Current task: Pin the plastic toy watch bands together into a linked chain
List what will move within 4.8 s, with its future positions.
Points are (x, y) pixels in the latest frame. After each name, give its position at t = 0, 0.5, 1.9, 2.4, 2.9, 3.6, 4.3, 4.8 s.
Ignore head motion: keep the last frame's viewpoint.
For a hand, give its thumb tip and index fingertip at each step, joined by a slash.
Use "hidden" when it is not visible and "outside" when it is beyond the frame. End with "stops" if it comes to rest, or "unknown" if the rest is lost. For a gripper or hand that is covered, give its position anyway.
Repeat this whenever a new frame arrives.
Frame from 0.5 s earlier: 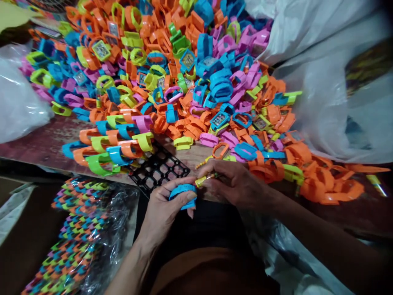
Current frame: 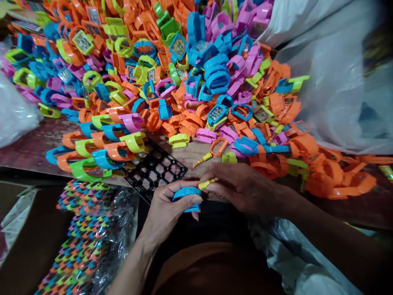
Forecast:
blue toy watch band: (187, 197) (175, 210) (145, 133) (140, 128) (135, 122) stops
orange toy watch band: (219, 147) (219, 147) (219, 147) (219, 147) (219, 147) (219, 147) (210, 169) (155, 170)
black plastic grid rack: (154, 170) (154, 170) (153, 186) (149, 181) (144, 175) (150, 166) (156, 172) (152, 178)
small yellow pin: (206, 184) (205, 199) hidden hidden hidden hidden hidden hidden
small yellow pin: (203, 159) (203, 159) (203, 159) (203, 159) hidden hidden (194, 176) (142, 177)
left hand: (203, 195)/(202, 186) (201, 205)/(201, 207) (125, 150)/(129, 140) unknown
right hand: (211, 186)/(203, 186) (210, 202)/(201, 201) (153, 145)/(148, 143) unknown

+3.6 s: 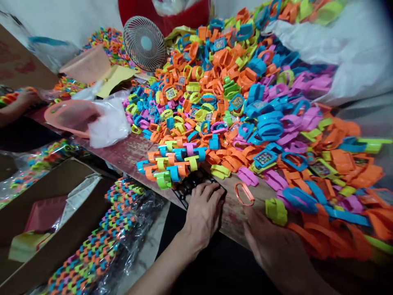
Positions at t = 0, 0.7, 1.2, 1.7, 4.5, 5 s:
orange toy watch band: (244, 193) (250, 212) (194, 193) (182, 191) (169, 179) (169, 179)
blue toy watch band: hidden hidden hidden hidden (255, 209) (243, 206)
black plastic grid rack: (192, 187) (200, 195) (196, 199) (201, 192) (195, 185) (195, 185)
small yellow pin: hidden (234, 212) (186, 195) hidden hidden hidden
left hand: (220, 202)/(225, 192) (179, 204)/(176, 196) (180, 199)/(175, 192) (177, 197)/(175, 190) (274, 201)/(268, 212) (244, 192)/(249, 201)
right hand: (252, 219)/(245, 220) (230, 214)/(229, 215) (185, 198)/(184, 197) (182, 196)/(178, 197) unknown

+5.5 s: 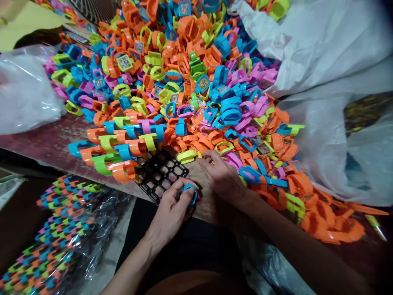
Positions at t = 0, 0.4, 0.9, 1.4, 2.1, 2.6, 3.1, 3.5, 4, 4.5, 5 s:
blue toy watch band: (190, 194) (188, 194) (185, 197) (198, 202) (201, 210) (203, 209) (189, 218) (174, 181) (144, 171) (139, 174) (140, 169)
black plastic grid rack: (160, 175) (160, 175) (160, 175) (160, 175) (160, 175) (160, 175) (160, 175) (160, 175) (151, 193) (149, 188) (166, 168)
small yellow pin: hidden hidden (206, 170) (206, 189) (212, 194) (212, 199) (207, 209) hidden hidden hidden hidden
left hand: (195, 185)/(197, 193) (193, 184)/(194, 190) (189, 187)/(192, 191) (198, 191)/(201, 196) (203, 197)/(206, 207) (207, 199)/(205, 210) (211, 209)/(202, 216) (134, 198)/(123, 161) (118, 191)/(119, 175) (116, 190)/(111, 174) (144, 177)/(148, 149)
right hand: (207, 168)/(197, 162) (198, 169)/(197, 163) (208, 172)/(200, 167) (212, 193)/(206, 194) (220, 196)/(213, 194) (223, 205)/(210, 205) (215, 210)/(211, 210) (177, 184)/(175, 190) (149, 176)/(147, 182) (148, 180)/(140, 179) (144, 181)/(141, 179)

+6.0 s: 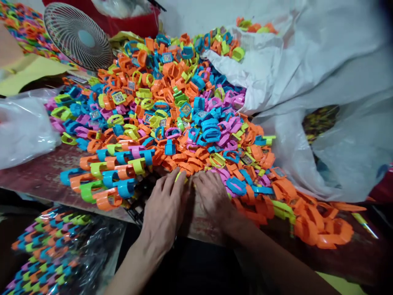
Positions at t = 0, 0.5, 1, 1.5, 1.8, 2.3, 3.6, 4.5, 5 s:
yellow-green toy watch band: (181, 176) (191, 182) (176, 193) (180, 200) (180, 201) (181, 209) (163, 174) (139, 181) (135, 181)
black plastic grid rack: (141, 201) (141, 201) (141, 201) (141, 201) (141, 201) (141, 201) (136, 210) (140, 197) (142, 202)
small yellow pin: (201, 182) (203, 177) (201, 191) (196, 192) (197, 192) (199, 202) hidden hidden hidden
left hand: (185, 191)/(187, 173) (195, 185)/(191, 178) (186, 198)/(188, 191) (194, 202)/(192, 193) (193, 203)/(191, 195) (196, 215)/(194, 205) (123, 202)/(121, 183) (123, 203)/(119, 180) (179, 185)/(185, 170)
right hand: (198, 185)/(194, 186) (203, 180)/(197, 176) (204, 194)/(195, 188) (199, 193)/(193, 194) (199, 193)/(193, 197) (201, 203)/(199, 208) (149, 188)/(149, 185) (143, 192)/(139, 189) (201, 174)/(198, 177)

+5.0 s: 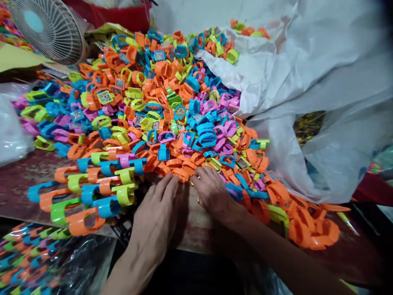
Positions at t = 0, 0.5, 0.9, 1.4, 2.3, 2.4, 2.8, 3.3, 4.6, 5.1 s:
orange toy watch band: hidden (185, 173) (179, 175) (183, 181) (182, 214) (182, 218) (188, 227) (194, 256) (145, 191) (156, 174)
black plastic grid rack: (128, 225) (128, 225) (128, 225) (128, 225) (128, 225) (128, 225) (128, 225) (128, 225) (132, 225) (141, 217)
small yellow pin: hidden (199, 171) (201, 179) (200, 193) (195, 204) (195, 204) (200, 209) (204, 237) hidden hidden
left hand: (174, 196)/(180, 179) (176, 179)/(178, 167) (175, 183)/(170, 167) (185, 176)/(186, 175) unknown
right hand: (197, 182)/(194, 185) (195, 175)/(192, 171) (187, 180)/(188, 177) (191, 194)/(186, 191) (198, 205)/(190, 207) (197, 206)/(189, 207) (201, 212)/(193, 212) (212, 240)/(207, 250) (146, 197)/(136, 195) (144, 199)/(132, 193)

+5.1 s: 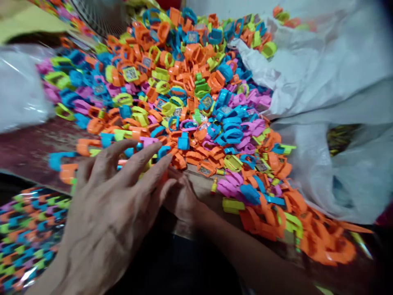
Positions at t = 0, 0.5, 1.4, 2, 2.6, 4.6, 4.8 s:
orange toy watch band: (177, 161) (172, 163) (161, 167) stops
yellow-green toy watch band: (233, 206) (233, 206) (233, 206) (233, 206) (233, 206) (201, 220) (193, 225)
black plastic grid rack: (163, 202) (170, 197) (163, 205) stops
small yellow pin: hidden hidden hidden hidden hidden (240, 212) (219, 211)
left hand: (164, 184)/(169, 161) (168, 175)/(169, 163) (180, 246)/(196, 223) (209, 215)/(218, 207) (219, 192)/(219, 189) (226, 223)/(218, 207) (218, 227)/(210, 210)
right hand: (161, 184)/(151, 176) (165, 183)/(161, 179) (219, 167)/(218, 166) (252, 162)/(250, 159) (263, 161)/(255, 161) (259, 211)/(245, 207) (221, 216)/(211, 216)

